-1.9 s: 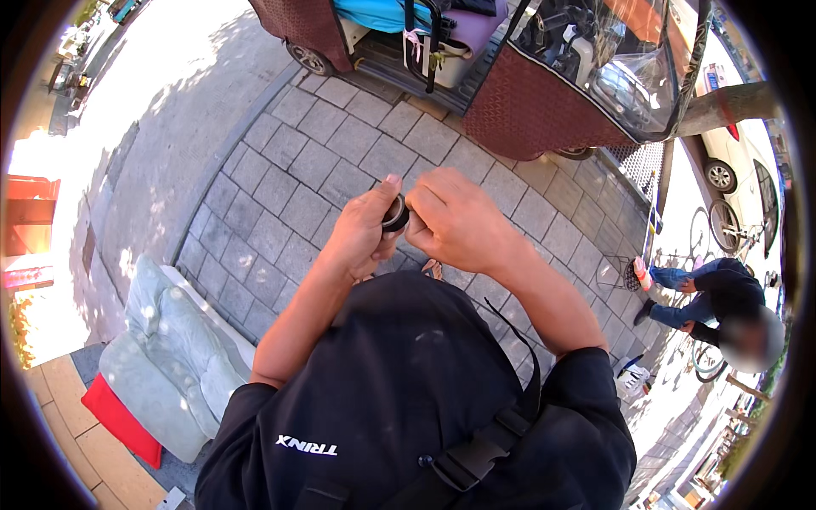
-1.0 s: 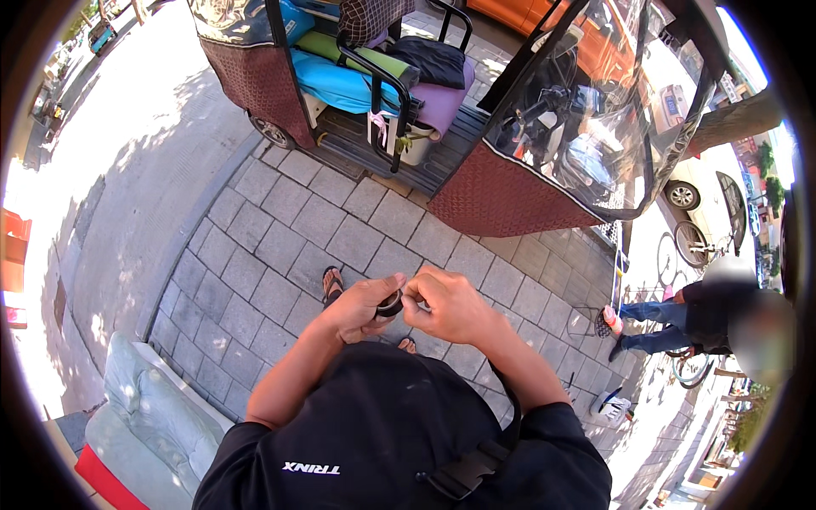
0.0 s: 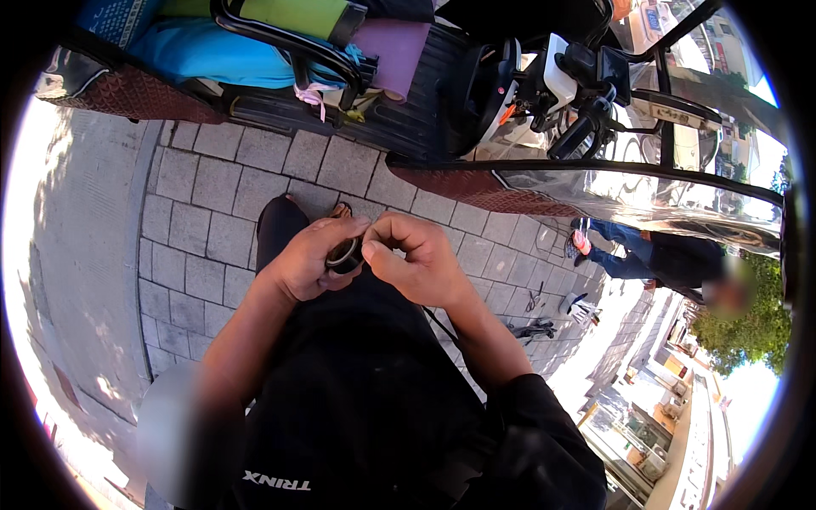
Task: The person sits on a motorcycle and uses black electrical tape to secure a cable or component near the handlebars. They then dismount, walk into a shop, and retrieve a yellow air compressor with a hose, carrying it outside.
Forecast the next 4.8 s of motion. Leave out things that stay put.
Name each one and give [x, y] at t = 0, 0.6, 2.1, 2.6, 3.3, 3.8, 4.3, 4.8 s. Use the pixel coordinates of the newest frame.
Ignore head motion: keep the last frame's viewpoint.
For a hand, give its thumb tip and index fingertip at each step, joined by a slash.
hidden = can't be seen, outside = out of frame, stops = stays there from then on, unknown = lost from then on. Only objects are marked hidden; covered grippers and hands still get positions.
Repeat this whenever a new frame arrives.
roll of black electrical tape: [344, 254] [442, 83] [561, 114] [565, 86] [573, 60] [551, 23] outside outside
left hand: [358, 214]/[358, 249] outside [307, 41]/[309, 36] outside outside outside outside outside
right hand: [370, 249]/[372, 251] [472, 86]/[466, 92] [577, 122]/[578, 125] [582, 97]/[582, 98] [588, 67]/[586, 68] [562, 31]/[558, 31] [543, 3]/[542, 3] [534, 2]/[527, 2]

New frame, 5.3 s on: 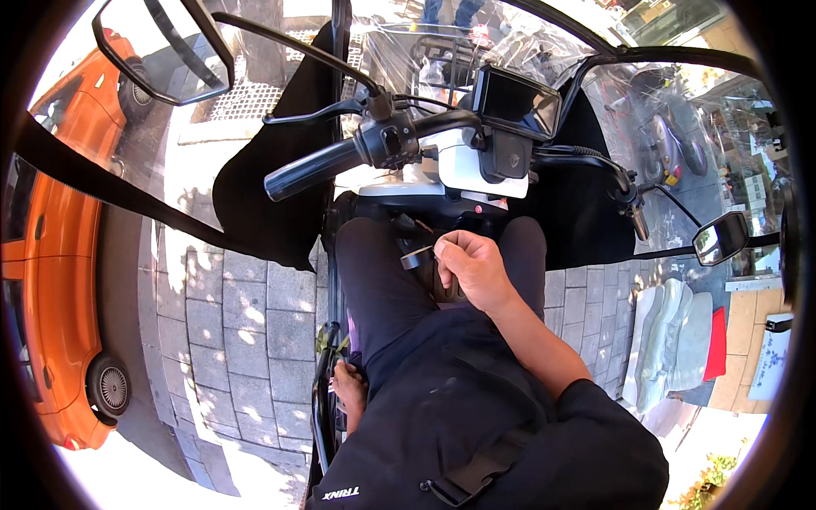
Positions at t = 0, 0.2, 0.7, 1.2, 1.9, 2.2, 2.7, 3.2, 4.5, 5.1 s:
roll of black electrical tape: [417, 258] [424, 246] [451, 246] [452, 232] [447, 234] [456, 236] [452, 252] [443, 251] hidden [410, 207]
left hand: [336, 360]/[351, 371] [335, 357]/[348, 370] [358, 329]/[357, 328] [448, 233]/[445, 239] [429, 228]/[437, 233] [439, 232]/[448, 239] [402, 179]/[408, 175] [408, 142]/[414, 137] [426, 156]/[424, 143] [427, 149]/[429, 139]
right hand: [439, 244]/[435, 253] [452, 235]/[446, 243] [474, 238]/[470, 248] [461, 222]/[455, 230] [490, 215]/[467, 222] [451, 249]/[451, 225] [453, 258]/[445, 255] [443, 257]/[436, 253] [375, 205]/[378, 178] [395, 212]/[401, 176]

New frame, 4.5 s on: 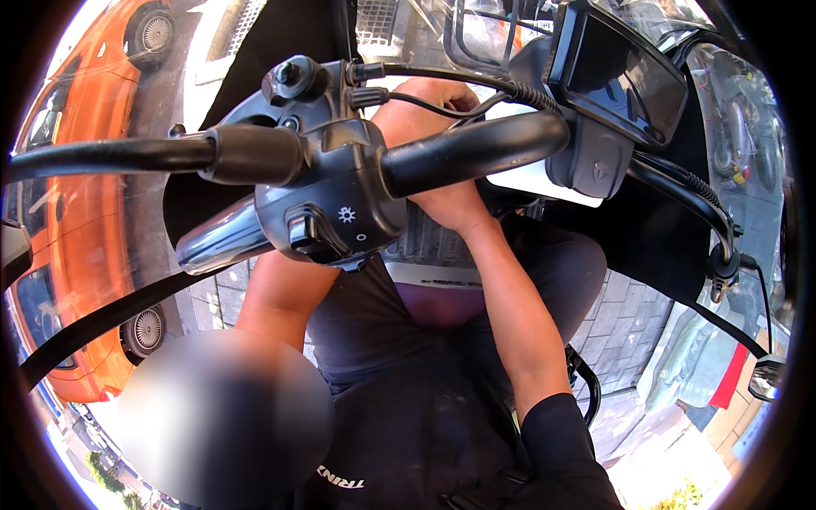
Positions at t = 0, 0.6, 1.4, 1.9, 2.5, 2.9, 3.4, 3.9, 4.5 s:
roll of black electrical tape: hidden [441, 193] [434, 181] [436, 180] [438, 180] [439, 179] [441, 179] [442, 170] [445, 168]
left hand: [469, 128]/[470, 104] [472, 115]/[477, 98] [438, 125]/[449, 106] [455, 119]/[454, 104] [458, 115]/[458, 101] [471, 112]/[460, 103] [454, 123]/[452, 99] [454, 114]/[450, 102] [448, 116]/[444, 99]
right hand: [395, 185]/[403, 145] [421, 197]/[433, 149] [430, 193]/[443, 152] [432, 191]/[444, 152] [436, 172]/[437, 172] [432, 170]/[447, 153] [425, 181]/[448, 145] [435, 180]/[455, 143] [436, 179]/[458, 143]

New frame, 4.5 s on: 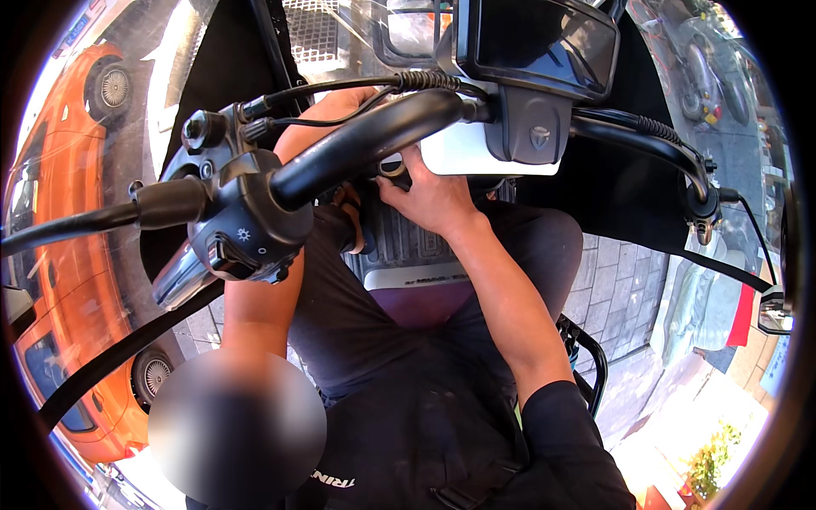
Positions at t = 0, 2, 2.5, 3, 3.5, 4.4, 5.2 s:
left hand: [389, 118]/[385, 102] [355, 123]/[360, 113] [357, 121]/[360, 116] [377, 116]/[377, 114] [387, 120]/[391, 107] [384, 119]/[387, 109] [394, 121]/[397, 104]
right hand: [387, 181]/[402, 142] [386, 142]/[387, 134] [391, 148]/[389, 142] [399, 116]/[387, 128] [391, 133]/[390, 119] [399, 142]/[412, 116] [404, 137]/[406, 115]

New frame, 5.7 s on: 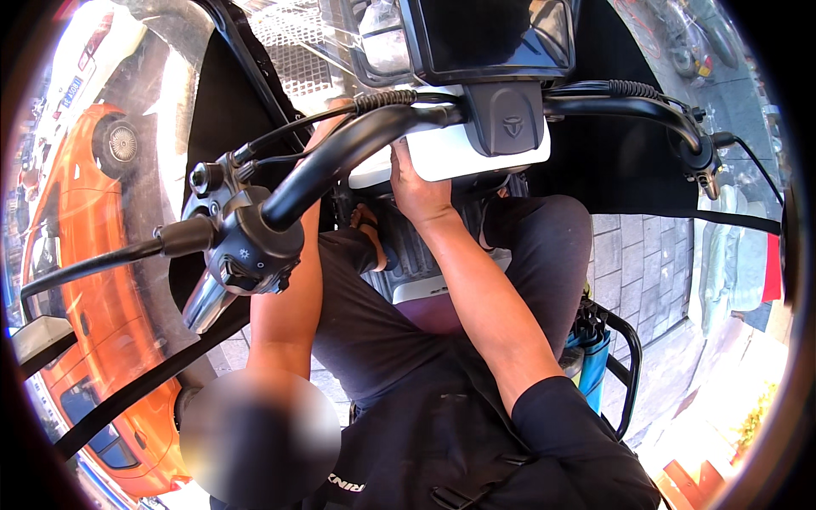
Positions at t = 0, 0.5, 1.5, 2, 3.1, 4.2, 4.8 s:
left hand: [365, 122]/[369, 126] [370, 128]/[370, 134] [378, 131]/[381, 132] [379, 135]/[384, 129] [377, 148]/[377, 128] [378, 135]/[384, 124] [367, 135]/[369, 130]
right hand: [401, 152]/[396, 128] [403, 154]/[396, 129] [399, 152]/[398, 133] [391, 163]/[400, 156] [384, 162]/[382, 156] [383, 164]/[376, 144] [388, 161]/[379, 160]

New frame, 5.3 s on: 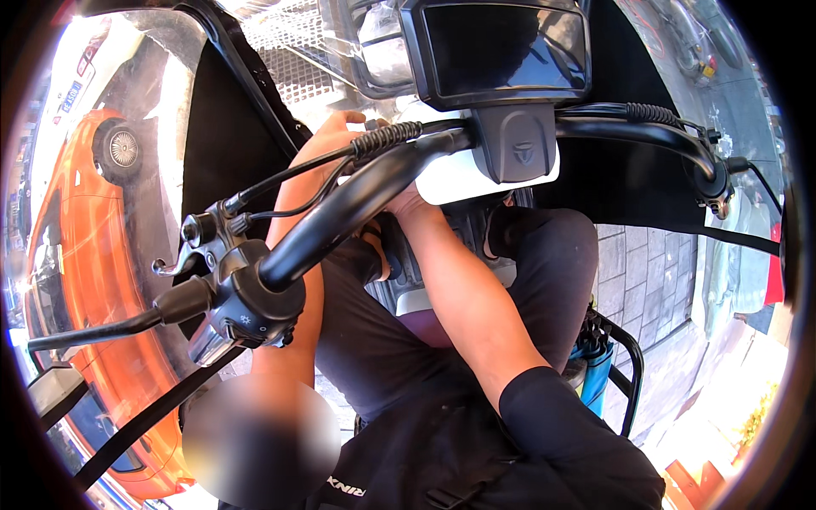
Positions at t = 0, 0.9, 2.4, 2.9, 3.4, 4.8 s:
left hand: [383, 137]/[367, 124] [382, 131]/[367, 122] [370, 152]/[375, 138] [375, 147]/[378, 138] [376, 157]/[374, 145] [380, 158]/[380, 149]
right hand: [393, 129]/[376, 131] [387, 163]/[379, 163] [397, 170]/[390, 166] [395, 136]/[374, 132] [402, 137]/[378, 130] [400, 133]/[380, 128]

